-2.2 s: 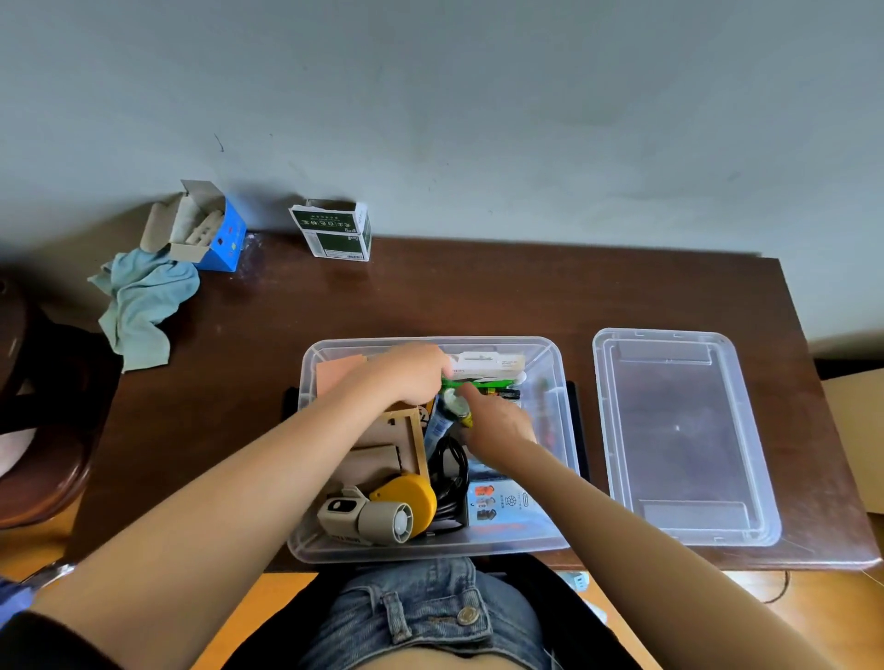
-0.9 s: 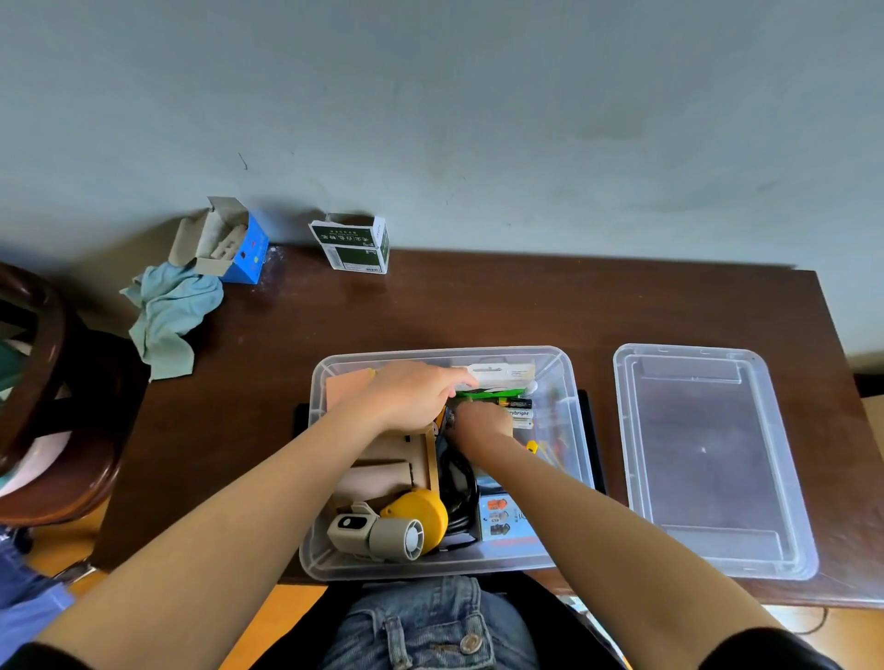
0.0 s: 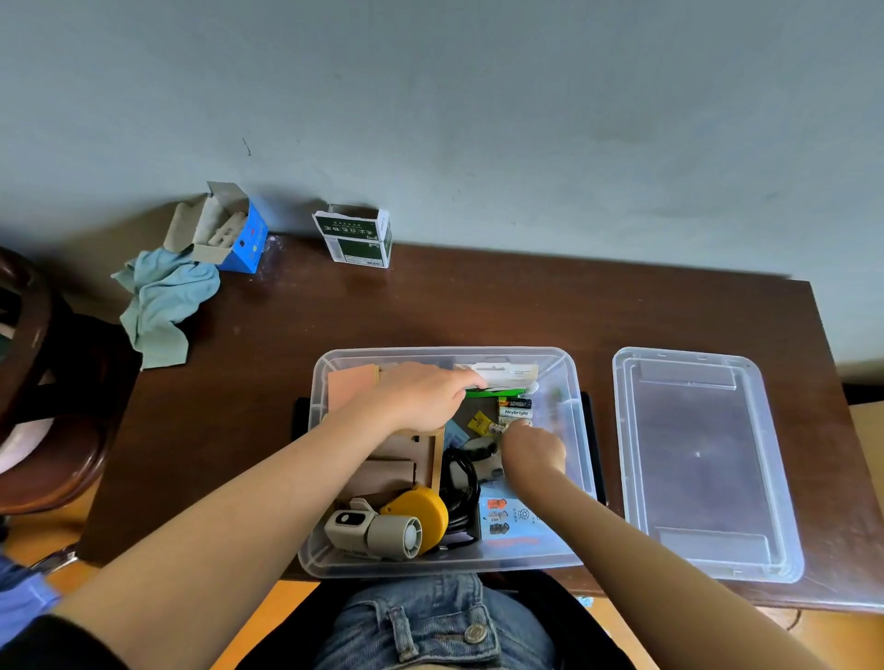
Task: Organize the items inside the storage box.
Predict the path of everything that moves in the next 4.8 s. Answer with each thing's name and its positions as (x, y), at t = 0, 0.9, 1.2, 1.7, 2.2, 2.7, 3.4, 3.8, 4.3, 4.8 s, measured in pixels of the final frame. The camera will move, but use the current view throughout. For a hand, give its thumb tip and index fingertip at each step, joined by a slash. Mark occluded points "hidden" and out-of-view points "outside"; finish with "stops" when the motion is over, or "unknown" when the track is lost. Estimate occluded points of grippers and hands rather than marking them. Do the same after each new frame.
left hand: (464, 379)/(487, 375) (461, 434)/(458, 444) (466, 432)/(485, 417) (462, 438)/(456, 447) (473, 440)/(471, 450) (472, 440)/(468, 441) (466, 449)/(470, 438) (454, 454)/(454, 459) (519, 482)/(493, 474) (488, 472)/(480, 455)
right hand: (530, 450)/(522, 436) (525, 447)/(514, 423) (529, 446)/(518, 429) (527, 442)/(514, 435) (529, 428)/(517, 427) (528, 417)/(514, 417) (524, 431)/(514, 427) (523, 461)/(508, 456) (515, 450)/(489, 446) (457, 417)/(462, 426)

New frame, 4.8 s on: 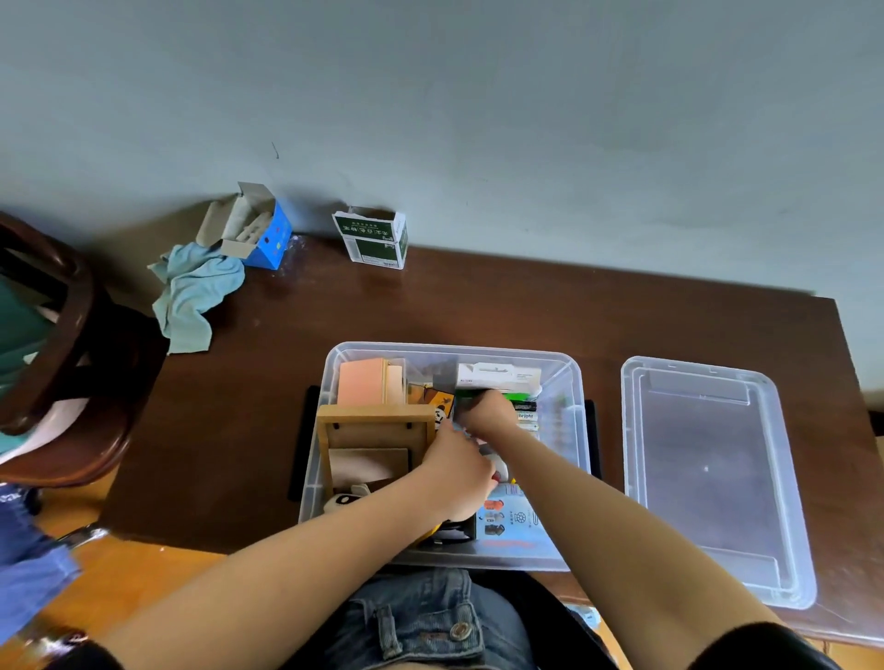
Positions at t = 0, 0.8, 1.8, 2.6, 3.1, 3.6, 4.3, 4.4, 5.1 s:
yellow utility knife: (518, 468) (518, 468) (515, 476) (525, 451) (474, 505) stops
left hand: (486, 469)/(481, 454) (479, 473)/(484, 458) (487, 461)/(485, 471) (483, 460)/(503, 463) (494, 462)/(491, 475) (491, 475)/(489, 476) (493, 475)/(494, 472) (488, 472)/(488, 461) (490, 474)/(493, 452)
right hand: (461, 416)/(465, 424) (535, 426)/(527, 427) (538, 450)/(529, 465) (565, 407)/(555, 413) (510, 469)/(516, 474) (494, 434)/(492, 436) (519, 449)/(509, 434) (520, 457)/(505, 436) (476, 415)/(456, 411)

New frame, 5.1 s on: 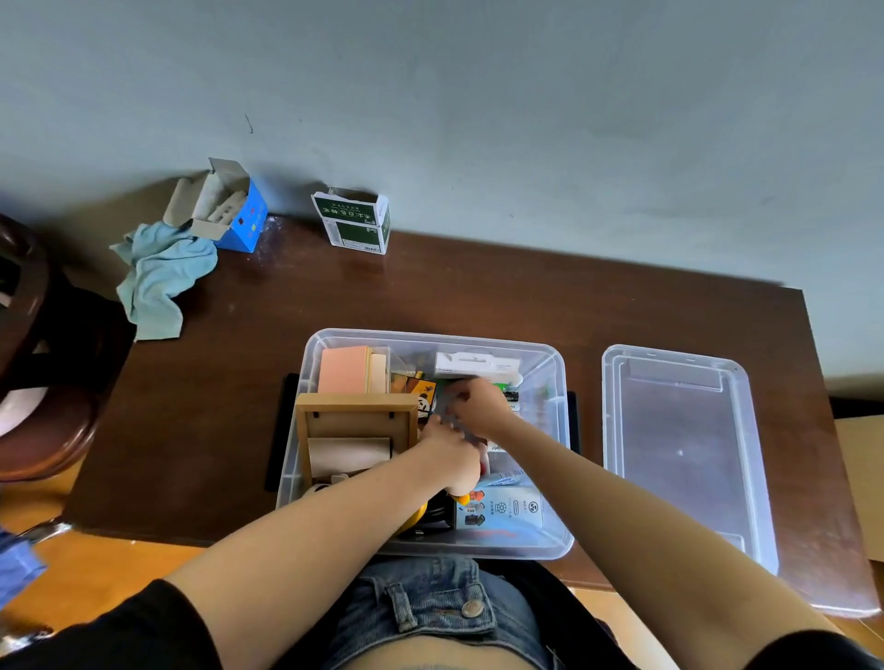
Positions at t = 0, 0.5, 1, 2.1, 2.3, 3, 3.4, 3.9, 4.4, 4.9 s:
left hand: (474, 462)/(477, 440) (465, 470)/(470, 458) (462, 465)/(464, 452) (462, 455)/(477, 446) (459, 456)/(463, 448) (456, 456)/(470, 446) (458, 454)/(461, 456) (456, 462)/(465, 455) (453, 461)/(455, 470) (449, 462)/(459, 465)
right hand: (460, 403)/(440, 400) (442, 407)/(411, 381) (444, 404)/(431, 386) (502, 430)/(502, 418) (511, 445)/(502, 430) (503, 436)/(495, 433) (443, 404)/(422, 389) (426, 408)/(410, 387) (427, 399)/(397, 372) (431, 404)/(410, 382)

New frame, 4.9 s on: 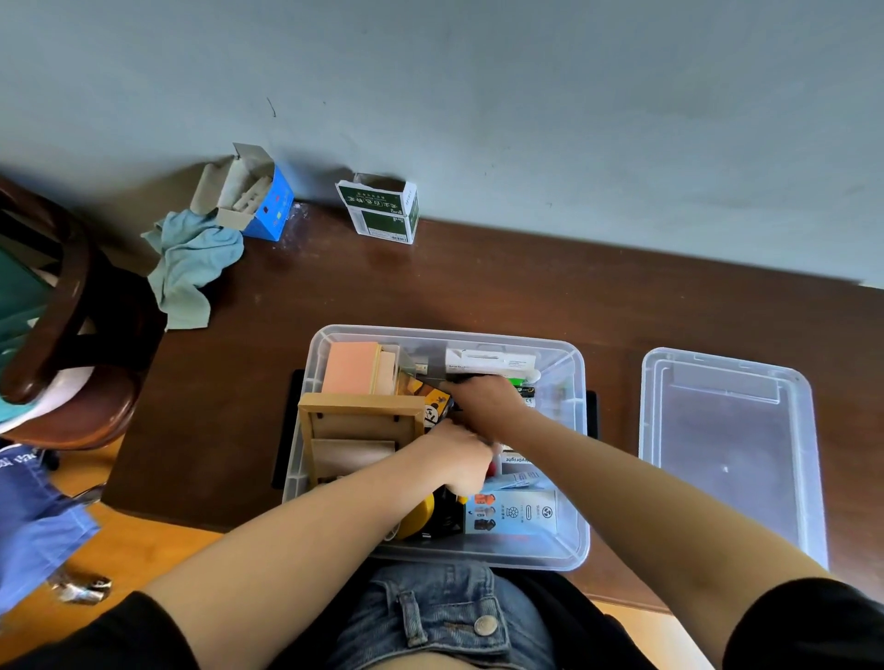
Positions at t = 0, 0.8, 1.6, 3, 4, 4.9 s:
left hand: (472, 468)/(482, 469) (472, 459)/(496, 448) (466, 460)/(484, 452) (388, 323)/(396, 330) (373, 355)/(380, 344) (368, 376)/(376, 356)
right hand: (455, 405)/(434, 380) (536, 438)/(525, 429) (525, 446)/(517, 441) (424, 375)/(422, 361) (434, 381)/(442, 396) (422, 380)/(409, 387)

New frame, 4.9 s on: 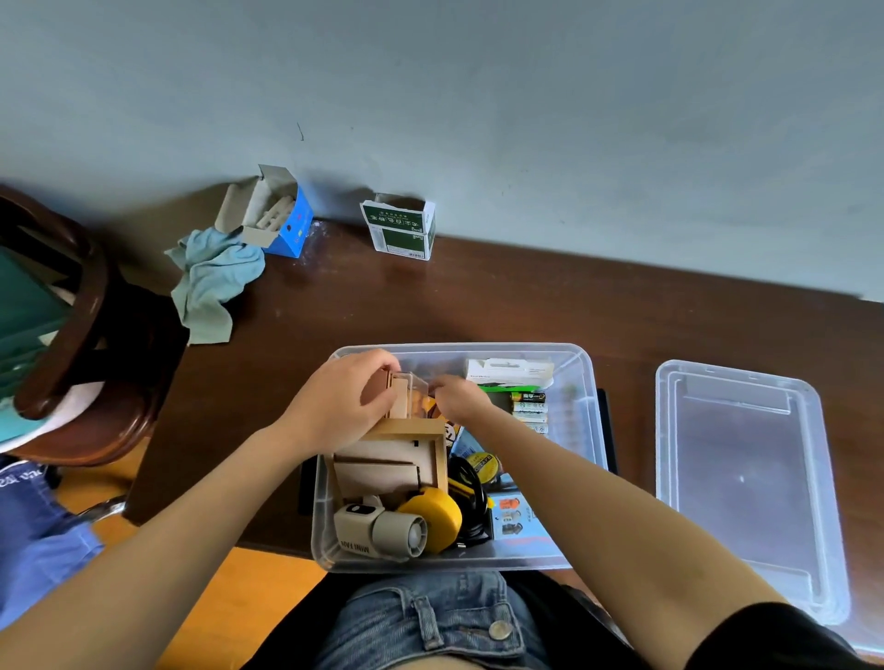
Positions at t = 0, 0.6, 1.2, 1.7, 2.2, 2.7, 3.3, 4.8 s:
light blue plastic packet: (517, 477) (517, 477) (517, 477) (517, 477) (517, 477) (517, 477) hidden (468, 415)
left hand: (397, 388)/(404, 369) (395, 373)/(411, 371) (390, 378)/(407, 381) (392, 385)/(412, 389) (409, 397)/(423, 396) (440, 403)/(455, 403) (519, 462)/(495, 468) (457, 390)/(456, 391)
right hand: (443, 392)/(428, 399) (431, 403)/(428, 408) (437, 419)/(413, 409) (478, 416)/(477, 416) (479, 436)/(468, 426) (476, 432)/(460, 417) (520, 428)/(530, 437) (528, 451)/(523, 447)

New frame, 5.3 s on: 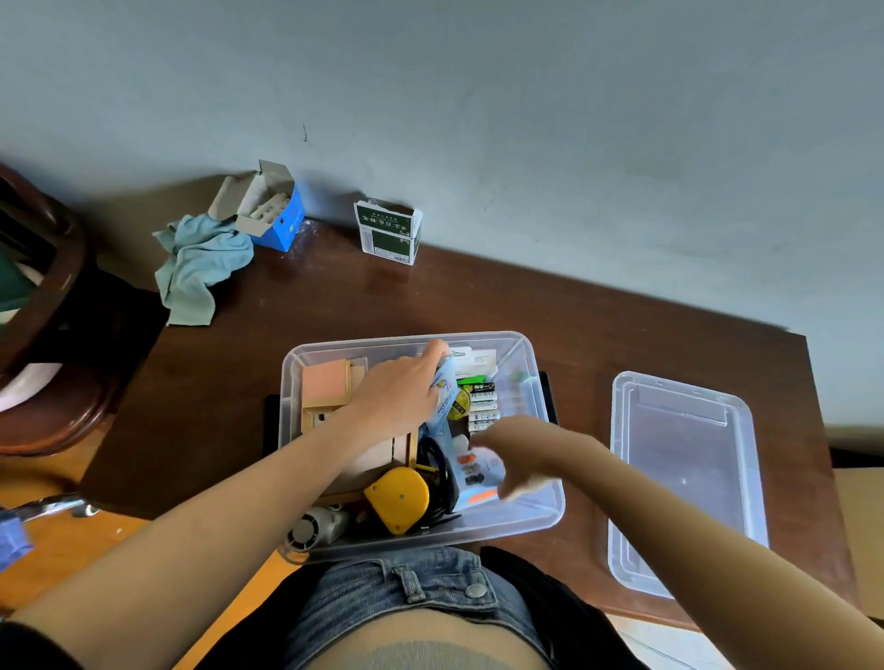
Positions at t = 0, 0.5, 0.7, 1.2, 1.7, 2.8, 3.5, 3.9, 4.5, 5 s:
light blue product box: (481, 472) (416, 428) (394, 454) (392, 461) (409, 361) (455, 440) stops
wooden photo frame: (370, 456) (370, 456) (370, 456) (376, 433) (421, 387) (456, 380) stops
grey mini handheld fan: (316, 528) (316, 528) (316, 528) (316, 528) (316, 528) (316, 528) (360, 514) (350, 509) (350, 474) (353, 432)
red and black toy figure: hidden hidden hidden hidden (363, 482) (353, 478) (381, 477) (408, 461) (420, 456) (430, 456)
light blue plastic packet: (442, 394) (457, 370) (457, 370) (457, 370) (457, 370) hidden hidden hidden hidden hidden
left hand: (433, 378)/(443, 352) (447, 332)/(451, 363) (433, 419)/(445, 386) (406, 470)/(414, 401) (406, 362)/(393, 296) (406, 389)/(389, 363) (331, 508)/(326, 512) (340, 514)/(323, 504) (361, 479)/(359, 465) (372, 450)/(373, 414)
right hand: (496, 493)/(469, 445) (430, 440)/(414, 405) (410, 445)/(400, 418) (463, 445)/(457, 436) (499, 418)/(482, 428) (355, 500)/(375, 448) (405, 445)/(417, 455) (435, 429)/(445, 451) (438, 424)/(457, 432) (353, 501)/(340, 506)

